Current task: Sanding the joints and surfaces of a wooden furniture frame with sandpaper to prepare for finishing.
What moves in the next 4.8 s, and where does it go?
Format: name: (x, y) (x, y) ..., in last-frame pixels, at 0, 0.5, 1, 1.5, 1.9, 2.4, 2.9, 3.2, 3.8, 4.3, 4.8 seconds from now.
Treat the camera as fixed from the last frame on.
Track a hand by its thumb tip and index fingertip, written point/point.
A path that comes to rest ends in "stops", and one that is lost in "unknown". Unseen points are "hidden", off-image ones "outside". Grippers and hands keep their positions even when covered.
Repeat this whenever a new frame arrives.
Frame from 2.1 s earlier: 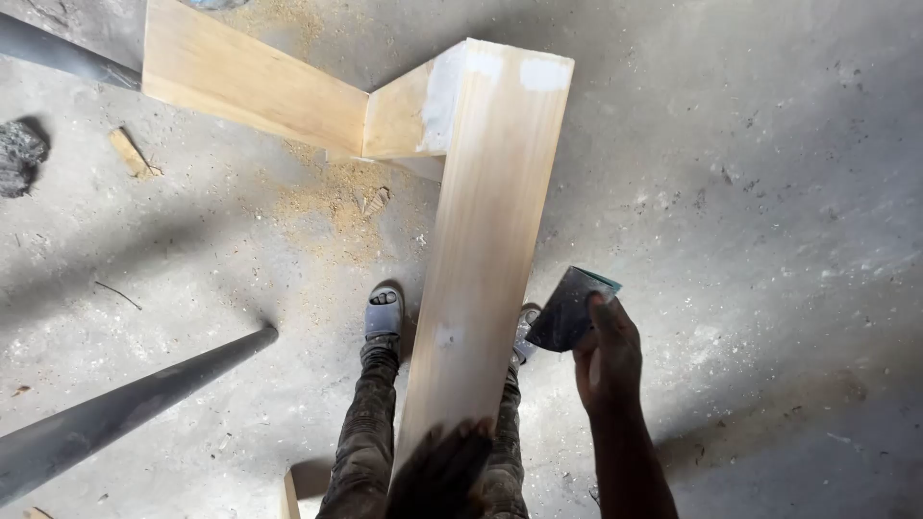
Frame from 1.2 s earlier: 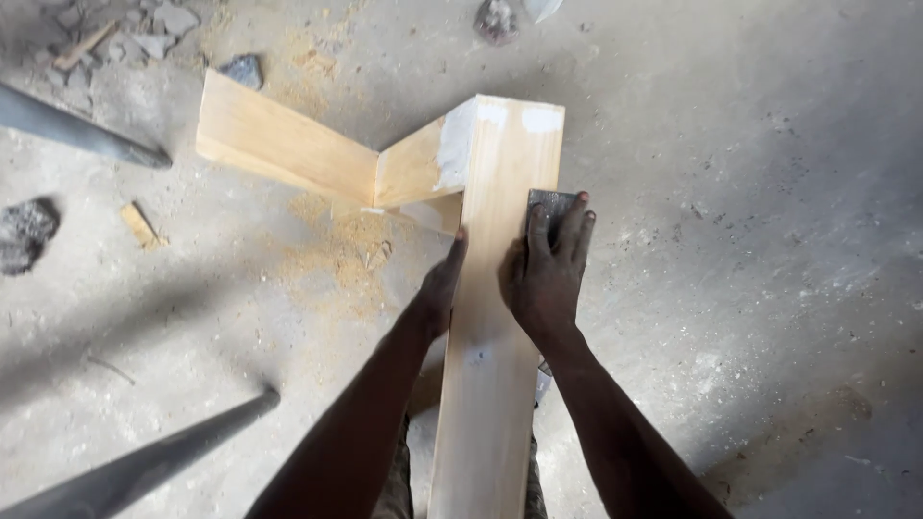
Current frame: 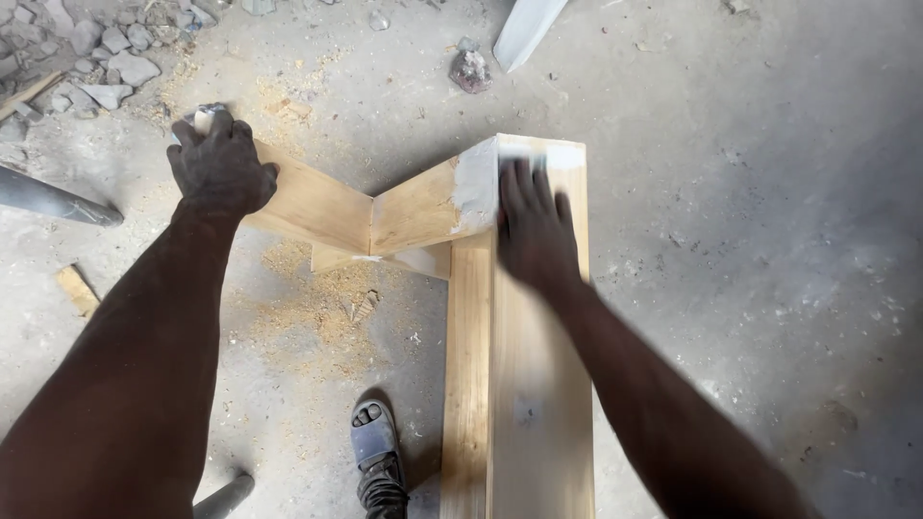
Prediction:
folded dark grey sandpaper: (525, 182) (535, 375) (556, 301) (566, 200) (570, 137) (570, 137) (573, 152) (575, 258) (577, 237) (579, 248) (574, 253)
left hand: (279, 170)/(239, 128) (278, 187)/(248, 147) (280, 190)/(256, 155) (280, 189)/(250, 159) (279, 188)/(248, 158) (273, 185)/(246, 157) (273, 187)/(245, 159) (270, 188)/(245, 164) (272, 195)/(243, 170) stops
right hand: (505, 209)/(511, 158) (514, 337)/(515, 286) (533, 350)/(547, 298) (544, 236)/(557, 189) (544, 165)/(561, 121) (544, 172)/(562, 129) (543, 178)/(562, 136) (546, 285)/(565, 242) (547, 270)/(566, 225) (549, 284)/(568, 237) (546, 279)/(566, 232)

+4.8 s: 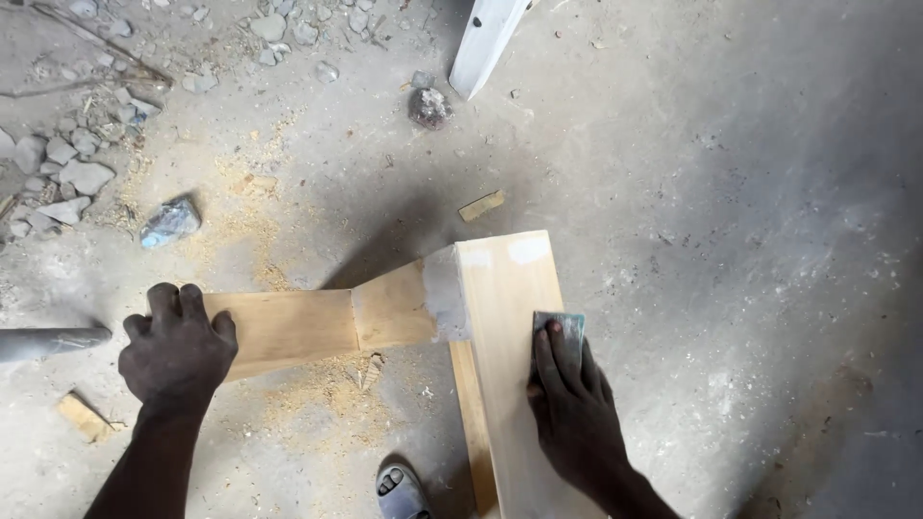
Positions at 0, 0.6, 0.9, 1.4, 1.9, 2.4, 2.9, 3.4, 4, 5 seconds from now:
folded dark grey sandpaper: (558, 343) (551, 310) (543, 260) (536, 224) (542, 209) (543, 220) (535, 200) (532, 203) (539, 214) (536, 206)
right hand: (533, 376)/(546, 320) (528, 352)/(538, 299) (519, 298)/(529, 246) (508, 265)/(523, 215) (513, 238)/(528, 188) (515, 250)/(533, 202) (509, 236)/(524, 190) (504, 236)/(519, 190) (511, 246)/(528, 198) (508, 237)/(524, 193)

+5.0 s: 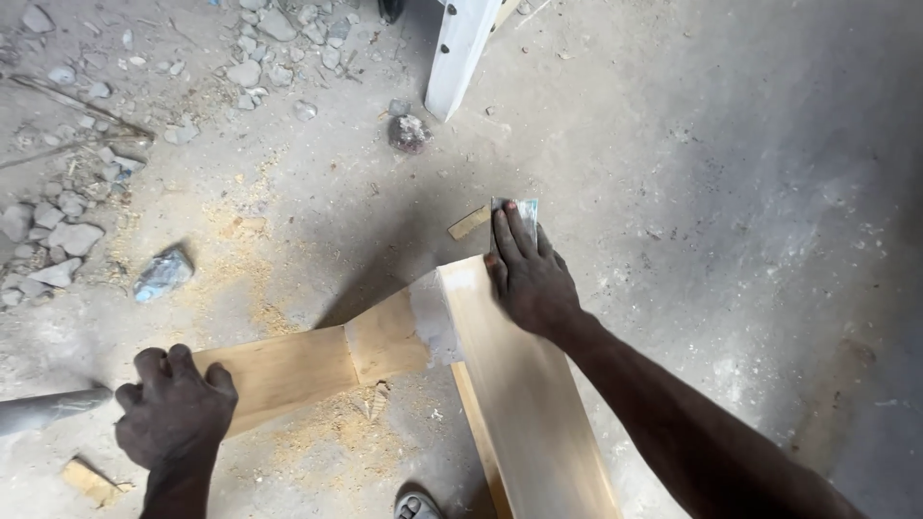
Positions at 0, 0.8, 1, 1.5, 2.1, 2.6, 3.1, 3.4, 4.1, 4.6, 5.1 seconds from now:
folded dark grey sandpaper: (515, 226) (510, 234) (535, 248) (500, 296) (497, 276) (501, 255) (499, 273) (514, 326) (516, 330) (519, 335) (521, 323)
right hand: (489, 260)/(502, 215) (549, 255)/(590, 206) (566, 279)/(583, 230) (508, 344)/(513, 284) (475, 311)/(496, 250) (481, 282)/(502, 233) (479, 298)/(499, 246) (494, 353)/(514, 293) (497, 352)/(521, 294) (502, 362)/(519, 303) (502, 341)/(519, 287)

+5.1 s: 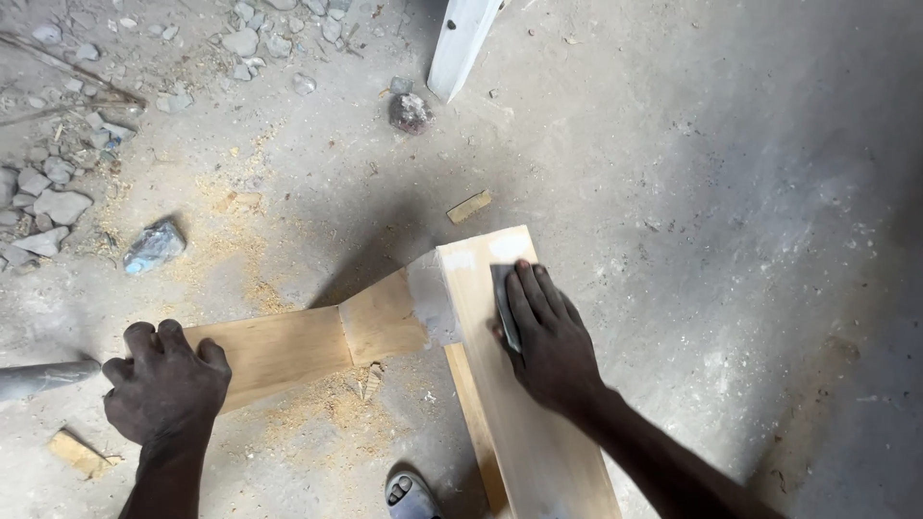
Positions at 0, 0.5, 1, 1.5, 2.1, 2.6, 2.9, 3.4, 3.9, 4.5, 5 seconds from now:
folded dark grey sandpaper: (516, 304) (506, 266) (505, 258) (508, 287) (517, 325) (512, 303) (512, 312) (514, 316) (516, 309) (514, 257) (507, 246)
right hand: (497, 322)/(515, 268) (486, 288)/(506, 240) (485, 282)/(509, 232) (492, 310)/(510, 256) (505, 342)/(517, 289) (497, 319)/(510, 268) (498, 338)/(516, 282) (498, 335)/(515, 281) (502, 328)/(518, 274) (490, 280)/(510, 229) (489, 274)/(509, 220)

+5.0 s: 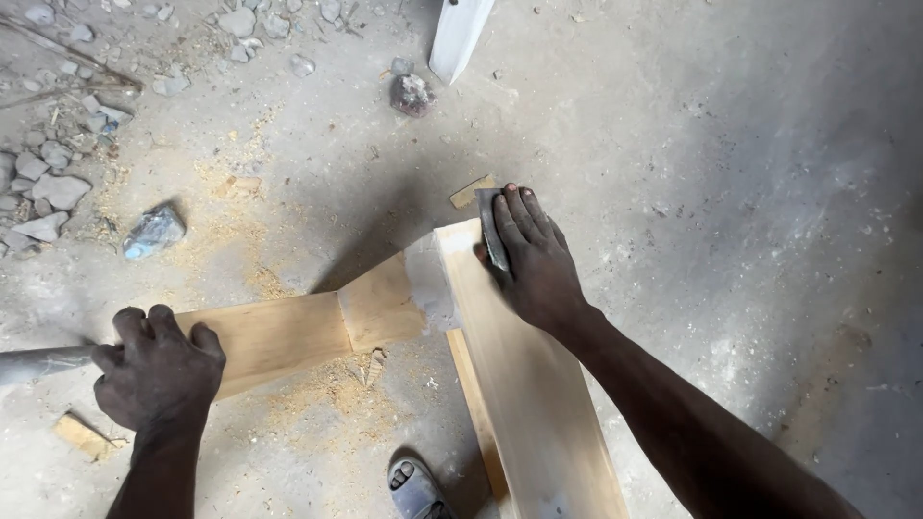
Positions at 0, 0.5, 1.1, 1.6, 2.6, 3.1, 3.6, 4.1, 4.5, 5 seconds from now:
folded dark grey sandpaper: (502, 229) (505, 255) (505, 294) (505, 273) (504, 232) (509, 241) (513, 275) (520, 288) (522, 292) (518, 317)
right hand: (483, 257)/(505, 203) (486, 279)/(508, 228) (495, 310)/(507, 259) (491, 284)/(496, 237) (490, 256)/(500, 209) (494, 264)/(506, 217) (504, 295)/(512, 244) (513, 307)/(520, 257) (513, 309)/(524, 263) (508, 330)/(516, 280)

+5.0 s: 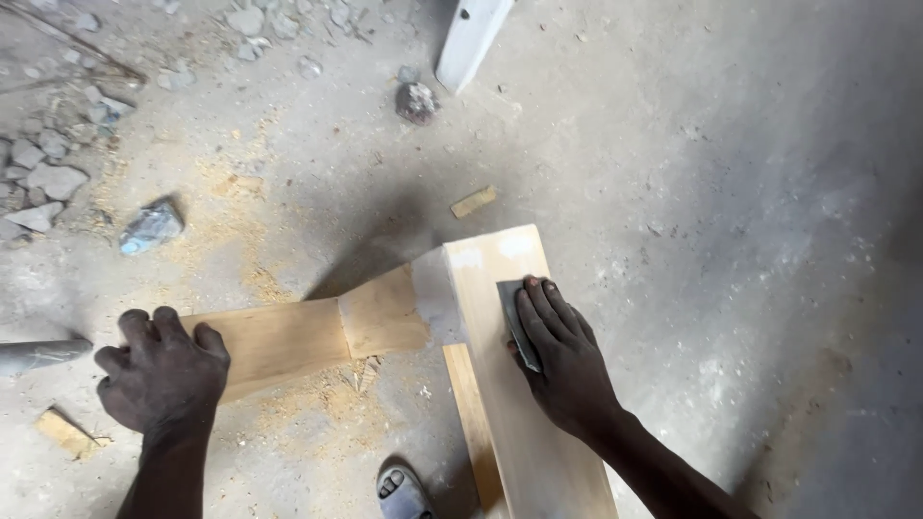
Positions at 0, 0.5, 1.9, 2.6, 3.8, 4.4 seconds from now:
folded dark grey sandpaper: (524, 324) (510, 297) (504, 248) (519, 292) (482, 315) (476, 299)
left hand: (193, 331)/(163, 338) (200, 326)/(168, 332) (199, 326)/(166, 326) (204, 326)/(175, 328) (204, 326)/(181, 330) (214, 319)/(187, 322)
right hand: (513, 337)/(522, 287) (497, 309)/(504, 262) (493, 275)/(500, 225) (509, 302)/(509, 253) (467, 334)/(472, 279) (464, 316)/(465, 267)

